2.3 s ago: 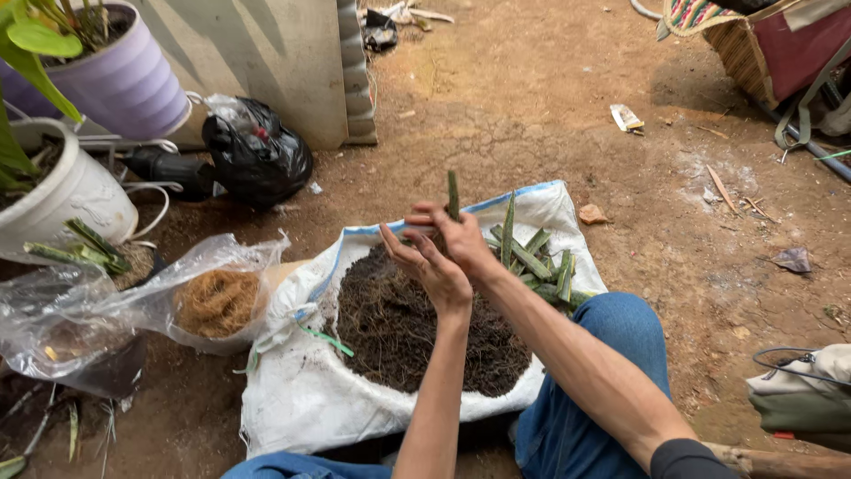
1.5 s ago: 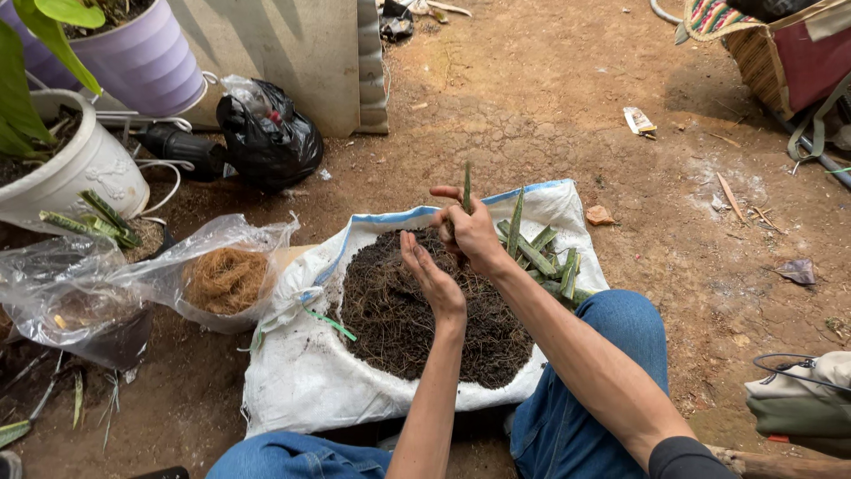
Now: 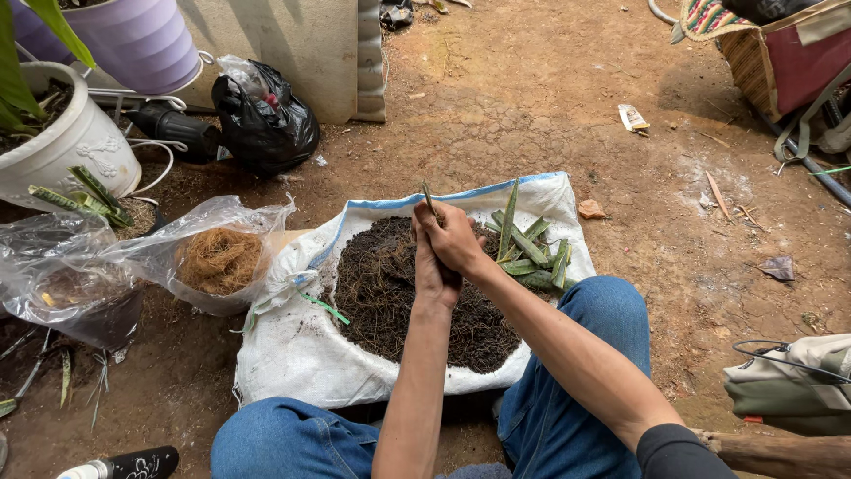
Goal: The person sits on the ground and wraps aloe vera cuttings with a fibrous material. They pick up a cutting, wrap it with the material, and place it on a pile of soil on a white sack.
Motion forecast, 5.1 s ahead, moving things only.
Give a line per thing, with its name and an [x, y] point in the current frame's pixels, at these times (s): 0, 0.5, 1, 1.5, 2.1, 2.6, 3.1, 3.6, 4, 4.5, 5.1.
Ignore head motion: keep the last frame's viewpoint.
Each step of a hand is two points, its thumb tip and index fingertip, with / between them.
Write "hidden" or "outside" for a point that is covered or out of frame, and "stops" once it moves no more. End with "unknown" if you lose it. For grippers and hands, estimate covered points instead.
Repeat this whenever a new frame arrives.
green leaf cutting with soil and fibre ball: [436, 217] [436, 214] [447, 194] [447, 176] [377, 227] [374, 235] [381, 230] [427, 225] [448, 220] [420, 249] [405, 234]
left hand: [413, 218]/[446, 207] [423, 220]/[442, 209] [423, 226]/[444, 210] [435, 222]/[428, 207] [393, 220]/[382, 227] [394, 220]/[400, 235] [406, 229]/[406, 242] [450, 214]/[450, 233] [475, 231]/[482, 240] [441, 261]/[446, 257] [412, 243]/[399, 223]
right hand: [422, 212]/[422, 229] [414, 203]/[422, 231] [425, 192]/[432, 215] [431, 180]/[434, 190] [411, 226]/[379, 217] [439, 195]/[416, 187] [453, 192]/[431, 188] [442, 237]/[451, 212] [454, 278]/[463, 204] [428, 286]/[415, 255] [401, 252]/[396, 232]

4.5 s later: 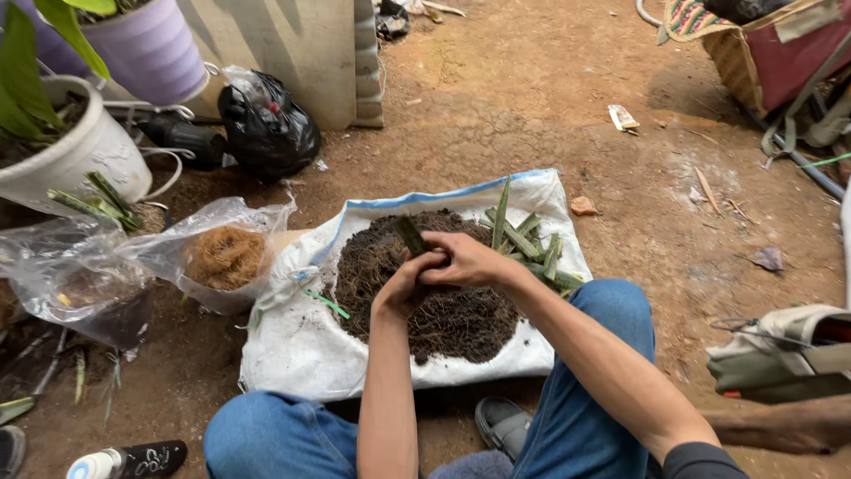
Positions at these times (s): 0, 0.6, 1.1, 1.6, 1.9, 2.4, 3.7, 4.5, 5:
green leaf cutting with soil and fibre ball: [416, 246] [401, 231] [411, 207] [430, 213] [389, 227] [360, 232] [369, 236] [394, 236] [393, 236]
left hand: [438, 257]/[443, 254] [408, 238]/[396, 221] [420, 202]/[414, 206] [450, 226]/[411, 191] [410, 224]/[404, 244] [381, 234]/[380, 244] [392, 233]/[393, 249] [406, 244]/[391, 239] [406, 231]/[401, 241]
right hand: [424, 280]/[411, 251] [398, 248]/[393, 229] [407, 224]/[403, 206] [427, 251]/[422, 208] [445, 239]/[440, 205] [446, 268]/[439, 242] [419, 275]/[417, 260] [421, 245]/[419, 228] [405, 248]/[405, 232]

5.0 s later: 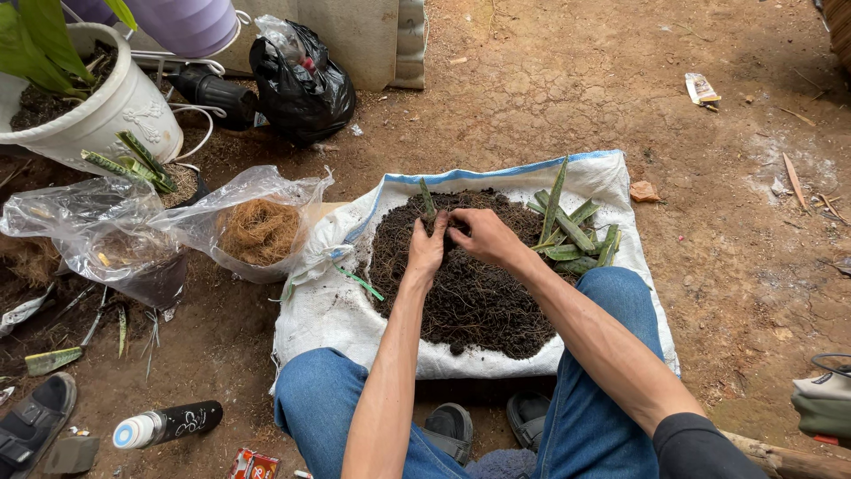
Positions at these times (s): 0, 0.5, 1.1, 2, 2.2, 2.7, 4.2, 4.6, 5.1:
green leaf cutting with soil and fibre ball: [431, 214] [435, 210] [419, 205] [459, 191] [464, 184] [476, 178] [499, 174] [480, 180] [472, 183]
left hand: [446, 210]/[438, 218] [425, 202]/[429, 201] [429, 204]/[437, 215] [443, 200]/[404, 182] [442, 199]/[410, 183] [459, 209]/[431, 183] [478, 217]/[457, 193] [462, 213]/[459, 196] [455, 217]/[475, 212]
right hand: [444, 228]/[444, 211] [444, 220]/[445, 226] [456, 209]/[456, 210] [449, 191]/[435, 213] [454, 186]/[441, 201] [454, 174]/[460, 203] [471, 166]/[481, 190] [454, 180]/[459, 197] [453, 187]/[441, 198]

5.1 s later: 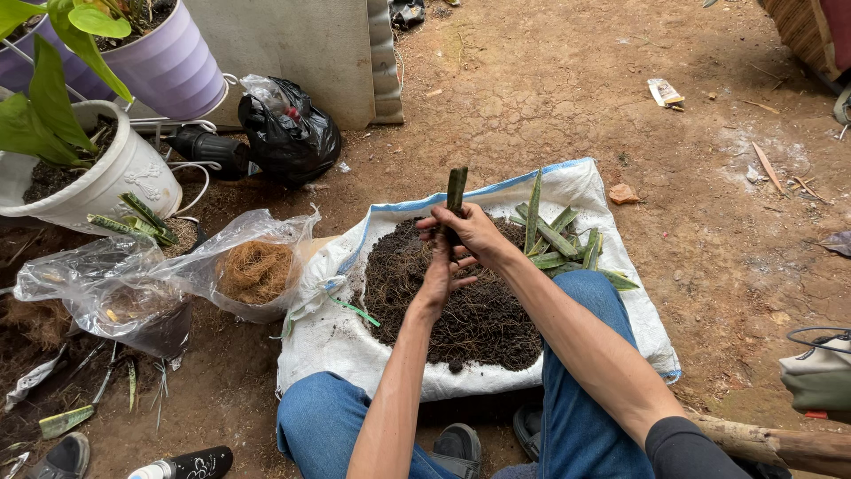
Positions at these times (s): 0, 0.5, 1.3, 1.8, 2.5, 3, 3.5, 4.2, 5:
green leaf cutting with soil and fibre ball: [455, 205] [464, 196] [442, 204] [443, 215] [455, 227] [477, 195] [466, 201] [452, 198] [457, 208]
left hand: [440, 238]/[462, 231] [472, 254]/[474, 235] [432, 235]/[440, 219] [438, 243]/[461, 232] [436, 236]/[456, 228] [457, 236]/[449, 234] [429, 228]/[434, 214] [444, 225]/[442, 216] [441, 232]/[464, 238]
right hand: [437, 210]/[427, 222] [445, 201]/[447, 215] [435, 214]/[426, 208] [427, 228]/[411, 214] [434, 233]/[420, 203] [451, 196]/[454, 215] [442, 206]/[454, 225] [444, 199]/[436, 209] [436, 216]/[421, 210]

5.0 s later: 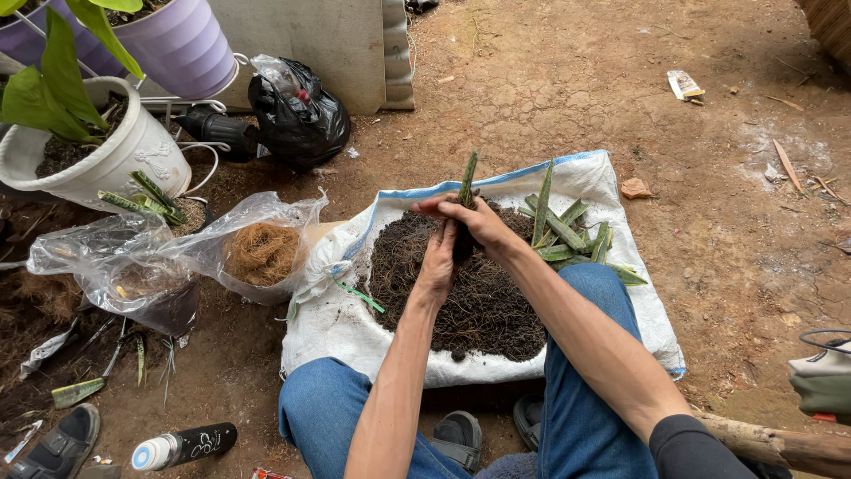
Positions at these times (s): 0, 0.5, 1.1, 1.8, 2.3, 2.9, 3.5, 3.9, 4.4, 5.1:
green leaf cutting with soil and fibre ball: [465, 197] [499, 175] [498, 180] [500, 182] [479, 192] [483, 184] [469, 188] [479, 187] [489, 181] [489, 216]
left hand: [448, 220]/[471, 228] [440, 212]/[452, 222] [418, 209]/[437, 201] [446, 202]/[470, 191] [419, 211]/[452, 192] [426, 214]/[462, 194] [418, 209]/[453, 189] [416, 199]/[444, 180] [440, 204]/[473, 198] [450, 222]/[487, 214]
right hand: [444, 204]/[429, 198] [479, 166]/[475, 194] [477, 171]/[463, 182] [477, 183]/[482, 201] [452, 204]/[441, 197] [452, 181]/[463, 205] [460, 195]/[452, 194] [456, 190]/[451, 198] [461, 180]/[464, 194] [470, 217]/[460, 220]

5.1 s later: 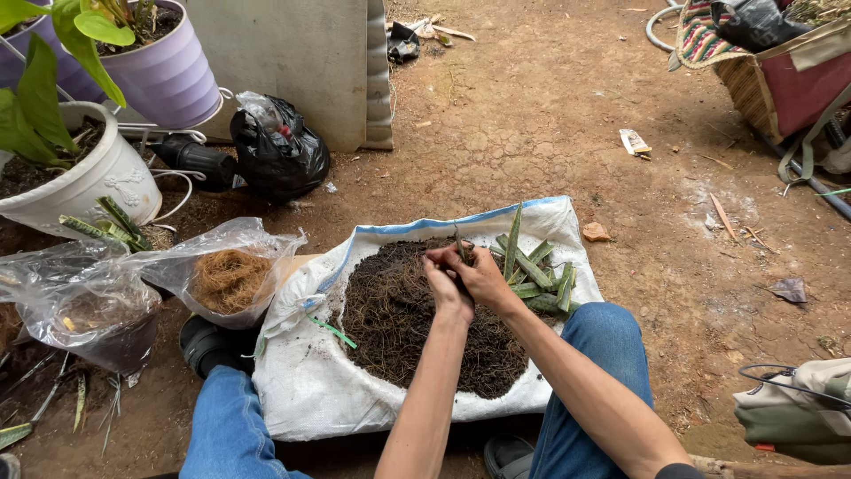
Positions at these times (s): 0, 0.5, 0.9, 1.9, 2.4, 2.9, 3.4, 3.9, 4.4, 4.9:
green leaf cutting with soil and fibre ball: [463, 253] [473, 254] [468, 250] [378, 272] [387, 286] [407, 290] [409, 292] [409, 287] [389, 292] [402, 287]
left hand: [425, 258]/[460, 251] [436, 263]/[472, 251] [435, 263]/[467, 253] [393, 279]/[393, 280] [396, 290]/[394, 287] [399, 289]/[403, 281] [396, 289]/[400, 286] [395, 289]/[408, 283] [379, 289]/[392, 283] [394, 294]/[402, 286]
right hand: [445, 254]/[435, 256] [448, 251]/[456, 268] [445, 249]/[451, 265] [433, 315]/[433, 295] [442, 281]/[437, 273] [419, 285]/[419, 279] [414, 292]/[414, 290] [417, 289]/[408, 285] [420, 281]/[415, 276] [413, 300]/[411, 287]

